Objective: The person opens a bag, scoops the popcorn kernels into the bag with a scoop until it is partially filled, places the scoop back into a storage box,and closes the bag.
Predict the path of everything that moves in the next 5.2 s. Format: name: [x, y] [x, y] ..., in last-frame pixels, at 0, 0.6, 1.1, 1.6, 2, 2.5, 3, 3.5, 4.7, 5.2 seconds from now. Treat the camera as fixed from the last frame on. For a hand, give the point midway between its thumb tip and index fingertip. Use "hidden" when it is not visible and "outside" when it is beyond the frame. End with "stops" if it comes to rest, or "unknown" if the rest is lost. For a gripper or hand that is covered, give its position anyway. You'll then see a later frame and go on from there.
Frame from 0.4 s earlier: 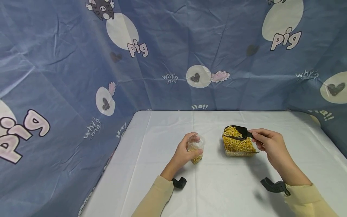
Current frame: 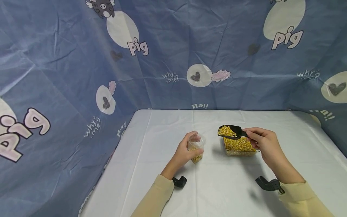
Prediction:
black plastic scoop: [230, 132] [222, 132] [214, 136] [210, 139] [209, 139] [207, 138] [206, 138] [205, 138] stops
right hand: [240, 131] [231, 131] [223, 134] [218, 136] [217, 136] [215, 135] [214, 134] [213, 134] [209, 134] [207, 135]

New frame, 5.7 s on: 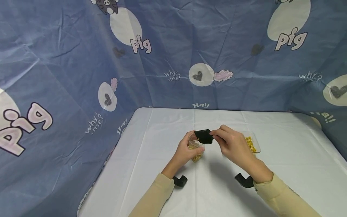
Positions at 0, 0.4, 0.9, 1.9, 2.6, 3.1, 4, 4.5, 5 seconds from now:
black plastic scoop: [204, 136] [203, 138] [205, 138] [224, 134] [237, 139] [242, 140] [250, 139] [248, 139] [245, 139]
right hand: [209, 136] [209, 139] [211, 139] [231, 135] [243, 139] [248, 140] [256, 136] [253, 135] [250, 135]

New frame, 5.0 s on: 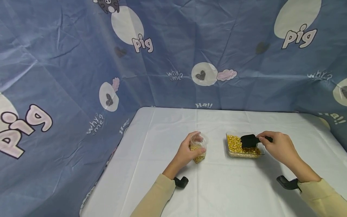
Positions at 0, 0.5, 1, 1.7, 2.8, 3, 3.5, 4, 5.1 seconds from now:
black plastic scoop: [249, 140] [248, 140] [245, 140] [242, 139] [242, 142] [243, 142] [244, 142] [246, 140] [247, 138]
right hand: [254, 137] [252, 136] [249, 136] [243, 136] [248, 140] [249, 140] [252, 140] [254, 140] [257, 137]

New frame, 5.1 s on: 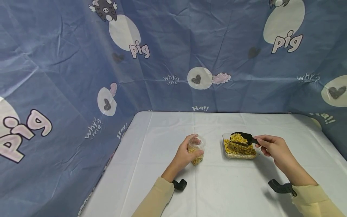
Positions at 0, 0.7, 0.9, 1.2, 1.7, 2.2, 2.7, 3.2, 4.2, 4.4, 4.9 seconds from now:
black plastic scoop: [242, 139] [242, 136] [241, 135] [239, 133] [234, 133] [227, 134] [220, 134] [214, 135] [208, 138] stops
right hand: [251, 138] [251, 135] [252, 134] [250, 132] [243, 131] [236, 132] [229, 132] [223, 132] [216, 135] stops

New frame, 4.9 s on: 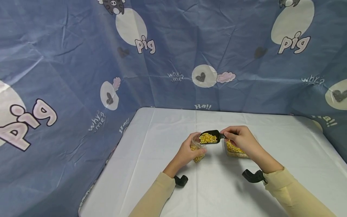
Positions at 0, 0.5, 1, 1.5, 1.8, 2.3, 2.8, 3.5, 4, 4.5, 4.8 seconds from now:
right hand: [218, 133] [217, 133] [216, 134] [215, 133] [215, 133] [214, 132] [213, 132] [211, 132] [209, 133] stops

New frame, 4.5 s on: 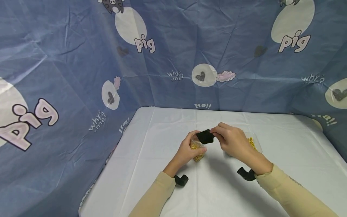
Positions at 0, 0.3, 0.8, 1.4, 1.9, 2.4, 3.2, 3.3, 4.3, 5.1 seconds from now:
black plastic scoop: [205, 137] [204, 136] [208, 136] [214, 133] [221, 133] [228, 137] [235, 140] [236, 140] [247, 145] [245, 144]
right hand: [209, 134] [208, 134] [213, 132] [221, 130] [228, 131] [234, 134] [241, 137] [242, 138] [251, 141] [249, 141]

